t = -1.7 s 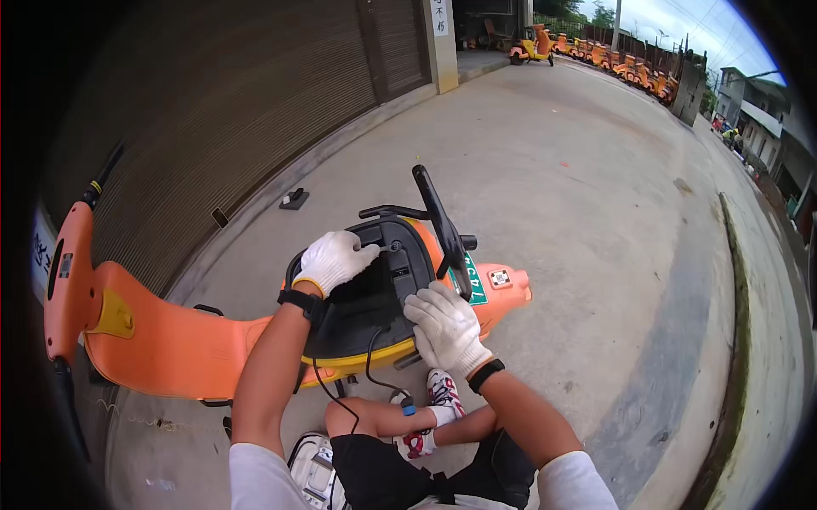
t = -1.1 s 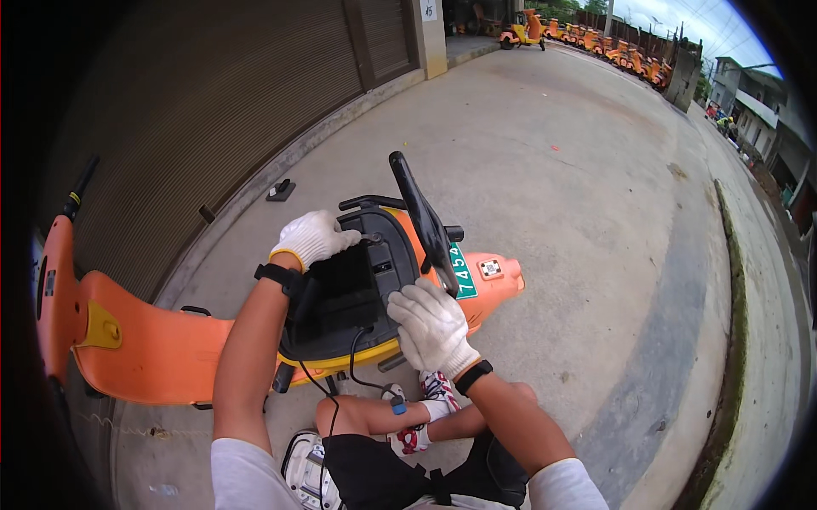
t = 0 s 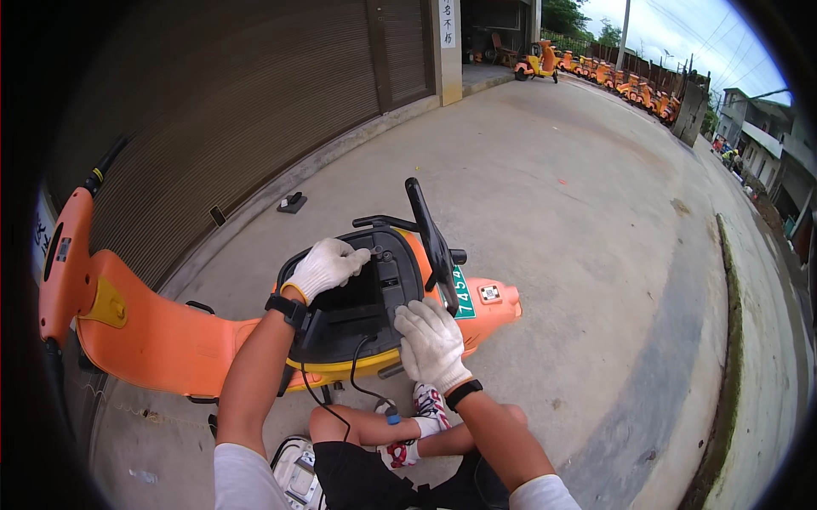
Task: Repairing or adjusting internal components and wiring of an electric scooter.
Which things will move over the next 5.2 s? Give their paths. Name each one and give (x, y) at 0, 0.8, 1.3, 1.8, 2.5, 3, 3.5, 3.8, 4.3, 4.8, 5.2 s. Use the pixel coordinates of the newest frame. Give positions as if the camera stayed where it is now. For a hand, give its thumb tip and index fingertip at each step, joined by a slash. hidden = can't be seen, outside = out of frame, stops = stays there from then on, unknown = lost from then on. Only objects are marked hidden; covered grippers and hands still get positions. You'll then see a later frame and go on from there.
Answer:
L-shaped metal socket wrench: (368, 255) (375, 252) (358, 277) (364, 281) (367, 277) (370, 275) (375, 279) (375, 276) hidden hidden hidden
left hand: (367, 248)/(354, 272) (377, 252)/(355, 263) (370, 251)/(364, 275) (371, 252)/(377, 261) (379, 254)/(369, 252) (382, 254)/(369, 274) (383, 249)/(371, 251) (381, 251)/(384, 264) (380, 251)/(371, 253) (385, 253)/(370, 257) (381, 254)/(370, 270)
right hand: (408, 341)/(402, 318) (402, 346)/(400, 320) (390, 344)/(390, 318) (397, 338)/(398, 315) (409, 344)/(402, 324) (402, 345)/(402, 318) (395, 340)/(397, 316) (406, 341)/(405, 320) (410, 345)/(407, 322) (409, 346)/(406, 322) (399, 344)/(401, 320)

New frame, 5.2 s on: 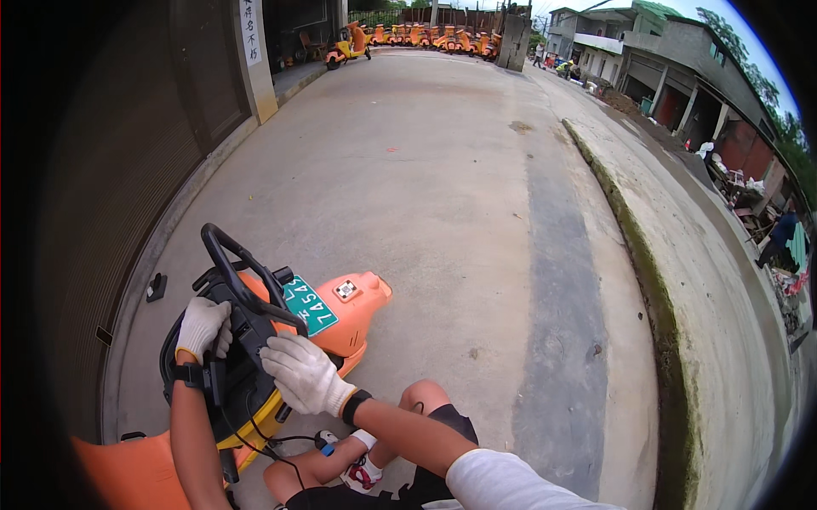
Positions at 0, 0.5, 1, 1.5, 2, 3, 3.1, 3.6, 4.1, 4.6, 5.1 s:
L-shaped metal socket wrench: hidden (240, 329) hidden hidden hidden (228, 346) (236, 350) (230, 410) (290, 383) (251, 329) (252, 314)
left hand: (227, 305)/(225, 326) (221, 292)/(233, 304) (217, 305)/(213, 309) (228, 306)/(219, 316) (222, 309)/(212, 307) (220, 319)/(214, 311) (227, 316)/(219, 303) (202, 400)/(196, 384) (230, 386)/(223, 380) (227, 380)/(228, 386) (224, 380)/(226, 391)
right hand: (281, 383)/(269, 360) (274, 387)/(261, 365) (288, 382)/(272, 362) (290, 382)/(273, 363) (282, 388)/(268, 367) (270, 391)/(257, 372) (278, 385)/(265, 365) (286, 372)/(276, 366) (310, 391)/(307, 401) (260, 341)/(256, 340) (253, 316)/(253, 320)

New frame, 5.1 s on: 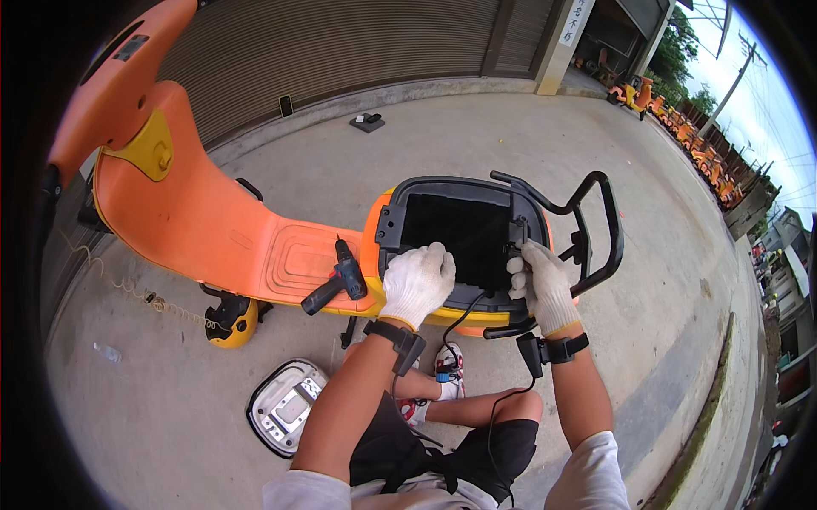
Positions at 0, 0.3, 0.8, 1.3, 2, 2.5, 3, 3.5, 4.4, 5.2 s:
L-shaped metal socket wrench: (525, 242) (524, 243) (512, 240) (525, 251) (523, 243) (516, 244) (511, 246) (521, 246) (452, 251) (496, 215)
left hand: (446, 255)/(435, 263) (447, 255)/(437, 260) (445, 255)/(434, 262) (440, 254)/(431, 258) (436, 256)/(428, 260) (442, 257)/(434, 260) (447, 259)/(438, 266) (435, 255)/(429, 258) (451, 256)/(458, 248) (498, 210)/(476, 212)
right hand: (527, 245)/(516, 245) (524, 245)/(513, 246) (511, 244)/(501, 250) (527, 261)/(520, 263) (517, 250)/(508, 256) (508, 255)/(498, 259) (506, 252)/(492, 254) (525, 260)/(515, 260) (458, 294)/(454, 286) (512, 308)/(517, 284)

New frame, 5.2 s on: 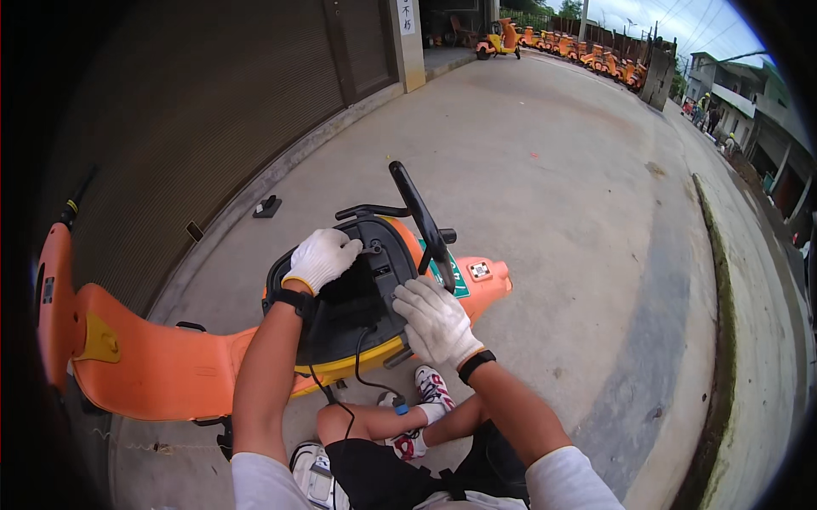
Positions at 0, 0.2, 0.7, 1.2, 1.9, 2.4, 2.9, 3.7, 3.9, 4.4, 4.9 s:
L-shaped metal socket wrench: (361, 250) (360, 244) (359, 244) (372, 252) (359, 249) (362, 242) (363, 275) (350, 247) (358, 242) (361, 240) (365, 248)
left hand: (357, 246)/(346, 257) (356, 238)/(343, 247) (357, 237)/(343, 242) (365, 253)/(360, 270) (357, 241)/(353, 255) (360, 241)/(342, 245) (376, 248)/(374, 274) (356, 238)/(348, 255) (357, 236)/(346, 253) (358, 233)/(341, 242) (364, 244)/(350, 262)

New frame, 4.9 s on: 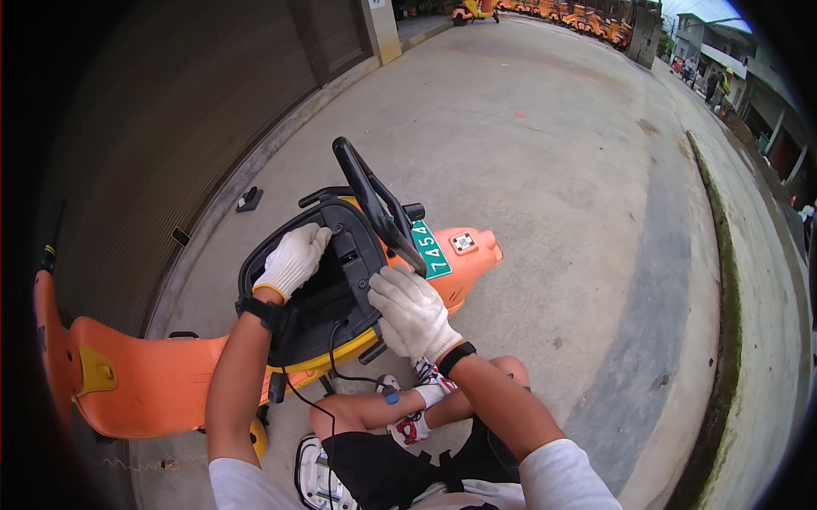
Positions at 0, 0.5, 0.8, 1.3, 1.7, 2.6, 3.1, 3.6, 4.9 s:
L-shaped metal socket wrench: (331, 235) (351, 278) (284, 300) (274, 291) (288, 271) (276, 278) (314, 326) (352, 282) (361, 244)
left hand: (328, 231)/(318, 251) (349, 239)/(361, 257) (278, 289)/(292, 297) (275, 282)/(286, 285) (288, 275)/(300, 280) (278, 276)/(301, 283) (289, 304)/(306, 304) (287, 304)/(287, 308) (295, 311)/(296, 320)
right hand: (384, 321)/(376, 295) (375, 312)/(368, 288) (372, 313)/(365, 303) outside outside outside (332, 338)/(347, 332) (366, 306)/(368, 312) (375, 246)/(371, 258)

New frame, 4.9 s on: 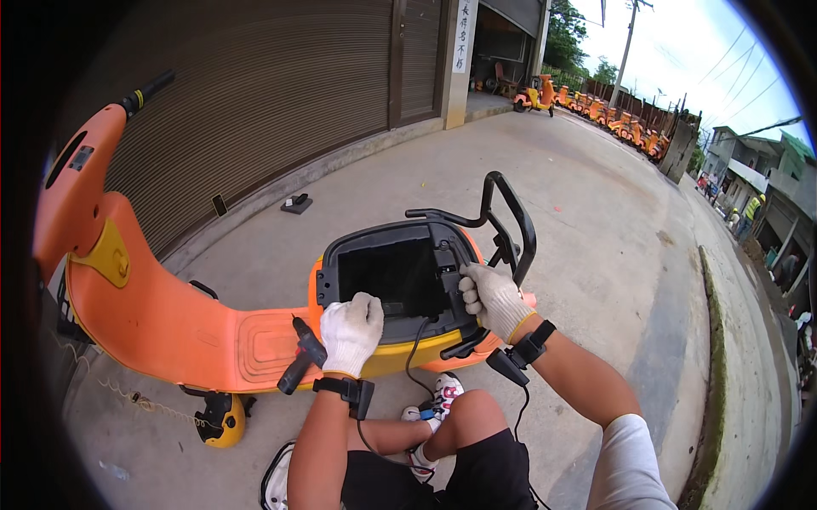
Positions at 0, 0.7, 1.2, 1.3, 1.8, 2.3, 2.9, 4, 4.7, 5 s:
L-shaped metal socket wrench: (458, 261) (395, 304) (374, 274) (397, 266) (418, 247) (425, 249) (435, 250) (366, 291) stops
left hand: (373, 300)/(369, 309) (376, 315)/(383, 312) (381, 284)/(391, 293) (397, 276)/(401, 286) (419, 245)/(399, 264) (429, 246)/(408, 269) (437, 234)/(444, 239) (373, 292)/(378, 310) (372, 288)/(376, 305) (370, 287)/(374, 304)
right hand: (469, 267)/(463, 275) (394, 331)/(393, 336) (458, 335)/(461, 313) (461, 338)/(462, 313) (453, 344)/(454, 313) (454, 343)/(457, 312) (453, 341)/(455, 312) (443, 246)/(444, 245) (437, 245)/(440, 238) (434, 243)/(438, 234)

